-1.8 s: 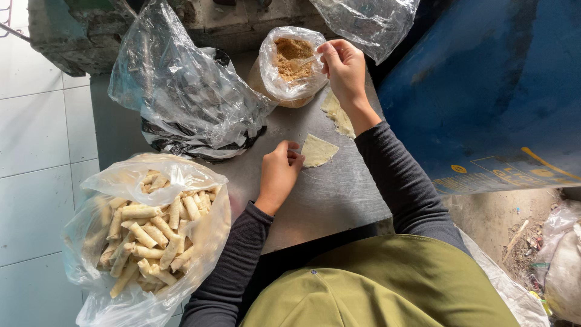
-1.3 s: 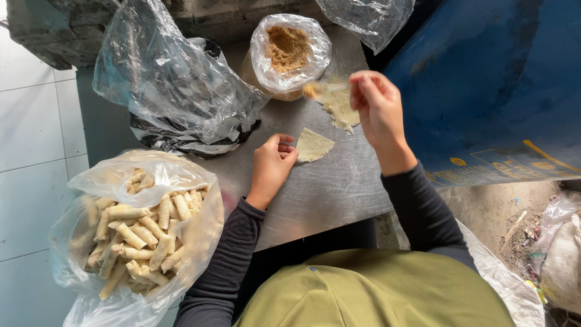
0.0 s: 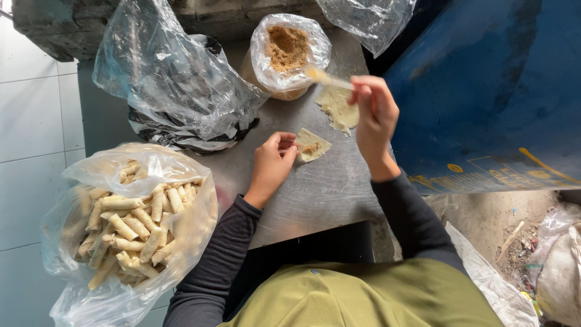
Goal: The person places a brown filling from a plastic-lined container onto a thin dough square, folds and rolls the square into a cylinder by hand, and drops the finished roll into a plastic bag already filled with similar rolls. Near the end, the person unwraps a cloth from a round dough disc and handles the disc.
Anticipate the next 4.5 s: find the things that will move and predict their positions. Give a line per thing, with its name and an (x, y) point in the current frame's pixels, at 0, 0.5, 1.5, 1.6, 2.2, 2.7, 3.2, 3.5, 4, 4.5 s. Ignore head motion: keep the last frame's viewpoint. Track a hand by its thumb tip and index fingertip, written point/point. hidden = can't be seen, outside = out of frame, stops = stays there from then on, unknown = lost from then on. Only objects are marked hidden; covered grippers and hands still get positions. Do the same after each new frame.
small clear plastic spoon: (329, 80) (282, 52) stops
thin dough wrapper: (310, 146) (312, 145) (311, 145) (310, 145) (306, 141) (304, 138) (303, 136) (303, 136) (304, 134) (300, 131)
left hand: (295, 145)/(294, 136) (307, 152)/(303, 150) (305, 163)/(303, 152) (305, 163)/(303, 153) (306, 150)/(302, 150) (298, 143)/(296, 144) (300, 139)/(296, 136) (303, 146)/(298, 142) (302, 138)/(298, 135) (293, 120)/(289, 116)
right hand: (361, 88)/(353, 82) (325, 133)/(329, 126) (327, 146)/(329, 141) (325, 146)/(328, 142) (314, 155)/(309, 149) (309, 143)/(309, 140) (305, 136)/(312, 130) (311, 143)/(313, 136) (311, 133)/(313, 128) (316, 131)/(303, 128)

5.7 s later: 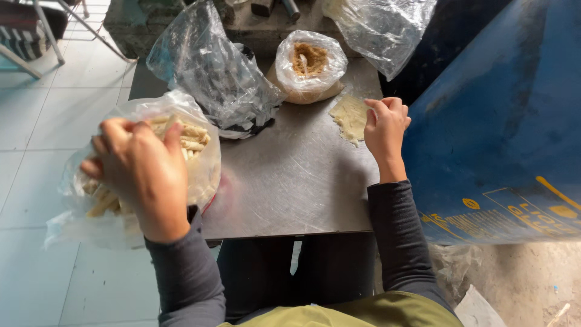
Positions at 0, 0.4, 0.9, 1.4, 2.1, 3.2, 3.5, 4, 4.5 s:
small clear plastic spoon: (303, 63) (303, 63) (303, 63) (303, 63) (304, 62) (319, 61) (325, 67) (347, 98) (334, 140)
thin dough wrapper: hidden (357, 132) (378, 116) (326, 139) stops
left hand: (177, 121)/(151, 134) (338, 146)/(344, 133) (348, 137)/(348, 134) (314, 143)/(307, 137) (322, 144)/(314, 142) (314, 138)/(313, 129) (319, 140)/(312, 130) (314, 139)/(311, 131) (310, 137)/(309, 129)
right hand: (368, 112)/(364, 103) (355, 145)/(357, 133) (391, 104)/(390, 101) (343, 120)/(342, 116) (307, 88)/(311, 72) (331, 40)/(328, 45) (340, 46)/(337, 50) (378, 91)/(372, 92) (353, 139)/(349, 136)

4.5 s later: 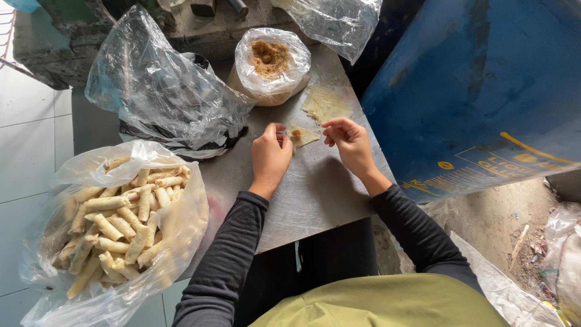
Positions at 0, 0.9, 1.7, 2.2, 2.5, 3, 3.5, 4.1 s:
small clear plastic spoon: (309, 133) (283, 49) (267, 59) stops
left hand: (286, 136)/(283, 128) (292, 137)/(293, 126) (299, 138)/(295, 130) (294, 144)/(296, 137) (298, 139)/(296, 136) (294, 138)/(294, 132) (293, 134)/(289, 135) (295, 138)/(290, 138)
right hand: (328, 129)/(324, 127) (304, 61)/(302, 48) (310, 134)/(313, 129) (305, 146)/(301, 142) (304, 144)/(302, 137) (301, 134)/(301, 129) stops

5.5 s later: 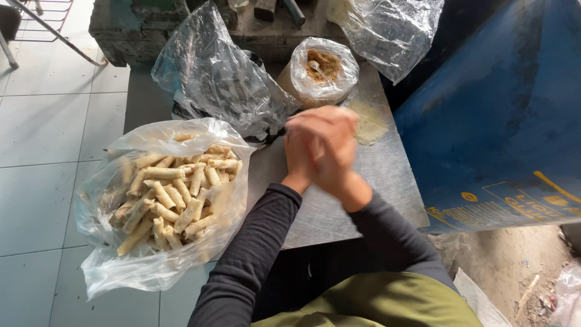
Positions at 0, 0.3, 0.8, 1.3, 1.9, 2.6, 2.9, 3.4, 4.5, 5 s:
thin dough wrapper: hidden (366, 137) (364, 128) (332, 157) (324, 157) (333, 158) (334, 159) (325, 158) stops
thin dough wrapper: hidden (371, 137) (372, 127) (345, 160) (335, 161) (368, 137) (370, 135) (362, 153) stops
left hand: (327, 137)/(325, 129) (348, 144)/(352, 138) (361, 141)/(353, 135) (323, 135)/(323, 140) (311, 155)/(312, 147) (325, 150)/(313, 149) (342, 175)/(326, 146) (318, 149)/(303, 145) (305, 151)/(291, 150) (310, 158)/(300, 159)
right hand: (299, 137)/(296, 125) (363, 146)/(362, 133) (373, 121)/(371, 122) (338, 149)/(337, 146) (327, 148)/(325, 148) (364, 129)/(362, 127) (369, 128)/(366, 125) (340, 167)/(336, 163) (344, 112)/(349, 94) (316, 85)/(322, 69)

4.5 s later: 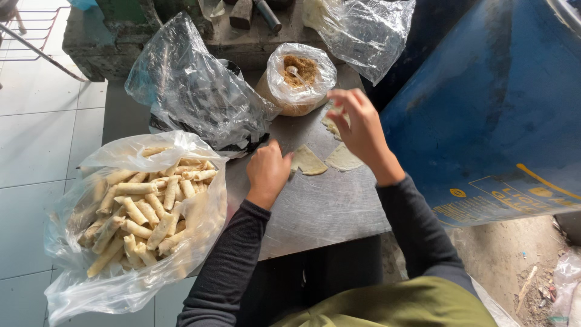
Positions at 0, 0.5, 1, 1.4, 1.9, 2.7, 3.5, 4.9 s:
small clear plastic spoon: (294, 73) (293, 73) (300, 60) (294, 57) (300, 66) (312, 68) (315, 157) hidden
left hand: (291, 156)/(277, 156) (296, 163)/(286, 165) (297, 155)/(291, 150) (295, 156)/(288, 157) (287, 156)/(285, 152) (283, 158)/(284, 152) (286, 160)/(284, 151) (298, 159)/(294, 149)
right hand: (324, 115)/(327, 97) (296, 90)/(301, 74) (304, 54)/(309, 51) (297, 57)/(297, 56) (316, 48)/(314, 55) (333, 47)/(324, 58) (340, 151)/(332, 154) (322, 168)/(328, 158)

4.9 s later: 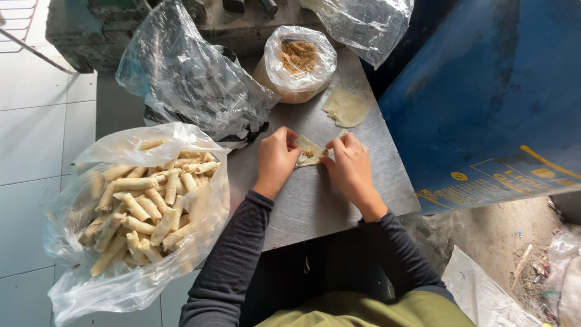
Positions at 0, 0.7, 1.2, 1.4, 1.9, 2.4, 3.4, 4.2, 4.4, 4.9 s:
thin dough wrapper: (309, 152) (309, 152) (305, 152) (305, 153) (303, 148) (303, 147) (301, 144) (301, 143) (302, 145) (299, 136)
left hand: (299, 148)/(294, 138) (300, 150)/(295, 146) (303, 165)/(296, 152) (300, 167)/(298, 151) (304, 153)/(297, 149) (301, 152)/(297, 146) (299, 146)/(295, 142) (299, 143)/(294, 138) (297, 150)/(294, 143) (290, 129)/(288, 127)
right hand: (323, 157)/(329, 146) (320, 159)/(330, 154) (312, 159)/(315, 149) (313, 159)/(309, 149) (308, 163)/(304, 157) (307, 157)/(307, 154) (301, 146)/(308, 144) (305, 143)/(310, 137) (307, 147)/(309, 141) (311, 145)/(303, 131)

